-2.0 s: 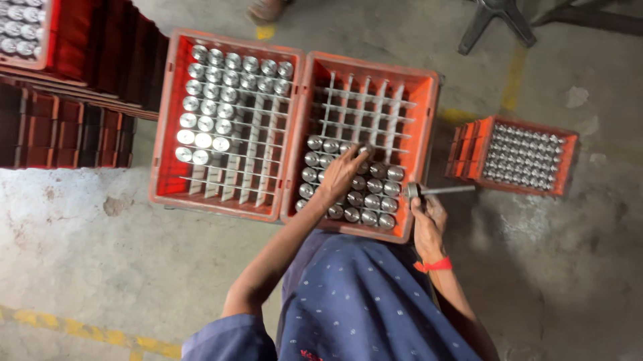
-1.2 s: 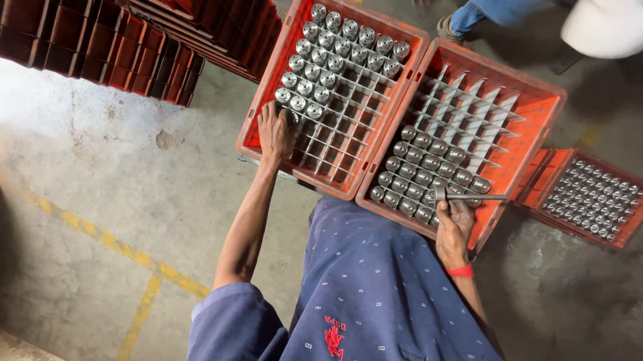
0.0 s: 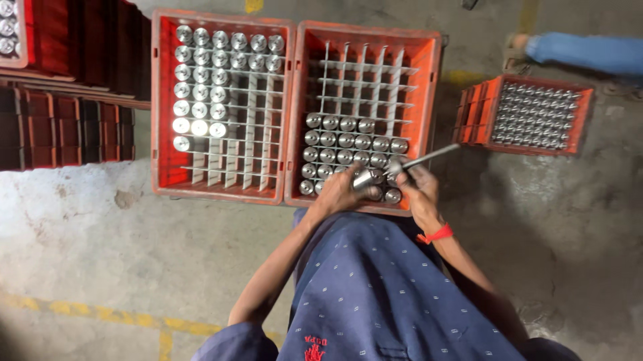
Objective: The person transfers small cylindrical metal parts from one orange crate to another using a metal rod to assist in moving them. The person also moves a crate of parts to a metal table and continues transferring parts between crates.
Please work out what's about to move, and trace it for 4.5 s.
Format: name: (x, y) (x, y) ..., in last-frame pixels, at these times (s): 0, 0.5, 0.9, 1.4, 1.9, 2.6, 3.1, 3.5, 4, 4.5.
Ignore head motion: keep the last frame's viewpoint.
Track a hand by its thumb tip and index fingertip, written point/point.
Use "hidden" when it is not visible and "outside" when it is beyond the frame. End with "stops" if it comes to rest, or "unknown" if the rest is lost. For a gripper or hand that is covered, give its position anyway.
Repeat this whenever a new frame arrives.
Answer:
metal rod gauge with cylindrical head: (417, 160) (442, 164) (423, 163) (395, 166) (382, 166) (450, 158) (422, 170) (404, 171) (380, 160) (403, 159)
small steel cylindrical part: (364, 179) (381, 124) stops
small steel cylindrical part: (182, 143) (182, 143) (185, 141) (170, 155) (345, 189) (402, 127) stops
small steel cylindrical part: (217, 130) (217, 130) (217, 130) (217, 130) (217, 130) (217, 130) (218, 126) (199, 136) (340, 184) (348, 180)
left hand: (375, 188)/(365, 165) (358, 148)/(368, 131) (204, 146)/(179, 132) (208, 149)/(194, 144) (354, 201)/(350, 184) (379, 143)/(404, 119) (237, 132)/(220, 113) (227, 135)/(206, 123) (346, 191)/(341, 178) (357, 186)/(346, 166)
right hand: (398, 176)/(400, 160) (419, 172)/(423, 160) (400, 174)/(404, 162) (377, 180)/(379, 164) (360, 190)/(361, 166) (427, 169)/(431, 155) (401, 181)/(405, 168) (382, 185)/(386, 168) (356, 181)/(360, 161) (384, 174)/(385, 159)

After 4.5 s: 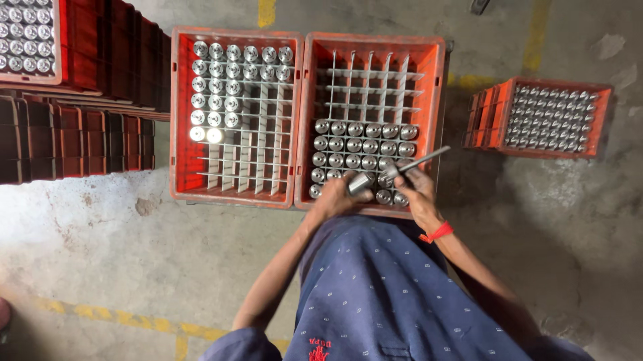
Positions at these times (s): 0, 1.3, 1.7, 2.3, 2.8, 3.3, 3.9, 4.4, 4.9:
metal rod gauge with cylindrical head: (414, 163) (412, 177) (391, 163) (434, 161) (427, 172) (405, 166) (382, 160) (403, 177) (454, 153)
small steel cylindrical part: (359, 185) (321, 108) stops
small steel cylindrical part: (214, 135) (205, 144) (340, 186) (354, 164) (338, 110) stops
small steel cylindrical part: (197, 133) (197, 133) (197, 133) (197, 133) (197, 133) (198, 134) (336, 187) (366, 194) (363, 148)
left hand: (369, 191)/(358, 171) (227, 147)/(206, 138) (351, 193)/(347, 177) (364, 173)/(351, 151) (300, 131)/(305, 113) (214, 132)/(192, 122) (346, 194)/(341, 177) (378, 211)/(371, 195) (372, 160)/(359, 138)
right hand: (395, 179)/(396, 164) (392, 191)/(394, 176) (370, 187)/(372, 167) (410, 177)/(413, 161) (405, 184)/(408, 170) (386, 182)/(389, 165) (362, 185)/(363, 166) (382, 199)/(384, 177) (428, 165)/(430, 150)

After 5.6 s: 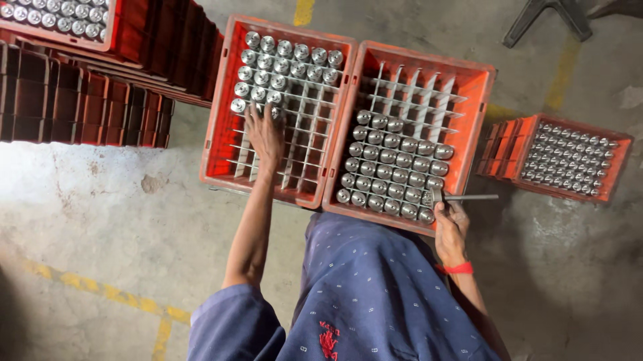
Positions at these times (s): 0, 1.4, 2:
metal rod gauge with cylindrical head: (459, 198) (426, 186) (461, 188)
small steel cylindrical part: (273, 112) (393, 201) (408, 128)
left hand: (283, 120)/(275, 101) (399, 216)/(390, 197) (378, 138)/(394, 121)
right hand: (436, 204)/(439, 195) (405, 205)/(406, 187) (436, 196)/(439, 185)

